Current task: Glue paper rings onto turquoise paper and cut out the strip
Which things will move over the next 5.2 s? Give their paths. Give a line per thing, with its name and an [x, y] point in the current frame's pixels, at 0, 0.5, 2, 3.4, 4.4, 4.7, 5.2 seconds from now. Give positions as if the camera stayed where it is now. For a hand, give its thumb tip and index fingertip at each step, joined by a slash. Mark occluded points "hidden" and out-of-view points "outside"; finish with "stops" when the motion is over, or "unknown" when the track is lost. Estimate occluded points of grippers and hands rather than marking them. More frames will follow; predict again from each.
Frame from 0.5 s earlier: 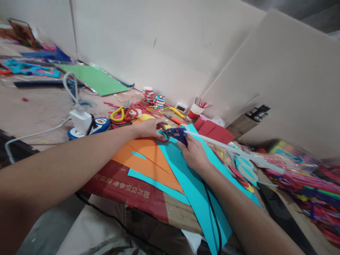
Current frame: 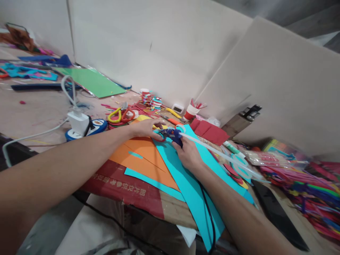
blue hot glue gun with glue stick: [174, 135] hidden [176, 133] [176, 134] [181, 134] stops
left hand: [163, 140]/[166, 125] [186, 142]/[194, 137] [163, 140]/[165, 125] [164, 141]/[165, 124] [170, 130]/[170, 120] [196, 130]/[198, 124] [193, 132]/[193, 128]

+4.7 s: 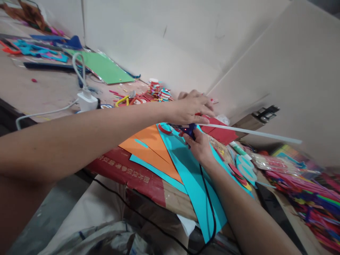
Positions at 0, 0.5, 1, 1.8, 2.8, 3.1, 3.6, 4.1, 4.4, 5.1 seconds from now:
blue hot glue gun with glue stick: [189, 130] [188, 128] [189, 127] [186, 128] [184, 127] stops
left hand: [206, 124]/[209, 119] [202, 127]/[202, 122] [199, 113]/[198, 112] [170, 132]/[171, 120] stops

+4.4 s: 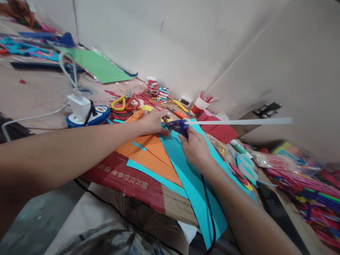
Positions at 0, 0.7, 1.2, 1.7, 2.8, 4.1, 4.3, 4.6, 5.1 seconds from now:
blue hot glue gun with glue stick: [181, 127] [181, 127] [182, 128] [183, 128] [179, 120] [176, 115] [174, 115] [174, 118] [173, 119]
right hand: [180, 134]/[179, 129] [180, 134]/[181, 129] [182, 135]/[183, 130] [183, 134]/[185, 131] [181, 125]/[180, 123] [182, 120]/[179, 124] [179, 121]/[177, 120] [178, 125]/[178, 122] [178, 125]/[180, 126]

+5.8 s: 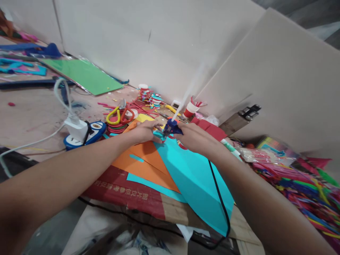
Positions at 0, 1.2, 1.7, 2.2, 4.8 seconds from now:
blue hot glue gun with glue stick: [171, 128] [203, 141] [217, 141] [218, 139] [210, 145]
large turquoise paper sheet: [194, 175] [200, 178] [197, 171] hidden hidden
red and turquoise paper ring: [159, 135] [161, 135] [152, 128] hidden hidden
left hand: [163, 142]/[165, 127] [163, 131]/[157, 129] [161, 126]/[155, 126] unknown
right hand: [175, 134]/[174, 136] [198, 146]/[195, 147] [210, 146]/[208, 152] [211, 145]/[206, 144] [204, 153]/[200, 150]

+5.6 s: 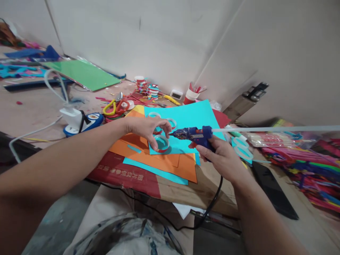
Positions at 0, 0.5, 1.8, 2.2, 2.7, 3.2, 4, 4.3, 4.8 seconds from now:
blue hot glue gun with glue stick: [199, 136] [194, 138] [179, 138] [179, 140] [176, 139] [173, 137] [176, 139] [174, 135] [174, 139]
right hand: [195, 144]/[191, 141] [190, 146]/[190, 144] [183, 147]/[183, 149] [184, 148]/[185, 152] [183, 148]/[185, 152] [180, 145]/[181, 150] [182, 149]/[182, 155] [177, 143]/[179, 146] [182, 151]/[185, 155]

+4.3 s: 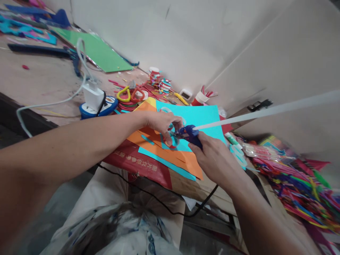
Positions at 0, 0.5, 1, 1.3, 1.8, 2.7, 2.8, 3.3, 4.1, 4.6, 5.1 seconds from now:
blue hot glue gun with glue stick: [190, 133] [189, 137] [191, 135] [192, 135] [192, 140] [199, 138] [198, 139] [199, 143] stops
left hand: [170, 145]/[180, 130] [171, 146]/[180, 132] [170, 147]/[179, 131] [170, 146]/[179, 131] [170, 146]/[180, 131] [171, 146]/[182, 132] [171, 146]/[181, 132] [170, 146]/[182, 131] [170, 146]/[176, 136] stops
right hand: [192, 141]/[192, 145] [197, 149]/[197, 154] [196, 145]/[198, 149] [195, 143]/[195, 146] [195, 149]/[194, 151] [198, 146]/[199, 145] [198, 147]/[199, 148] [198, 150]/[196, 150] stops

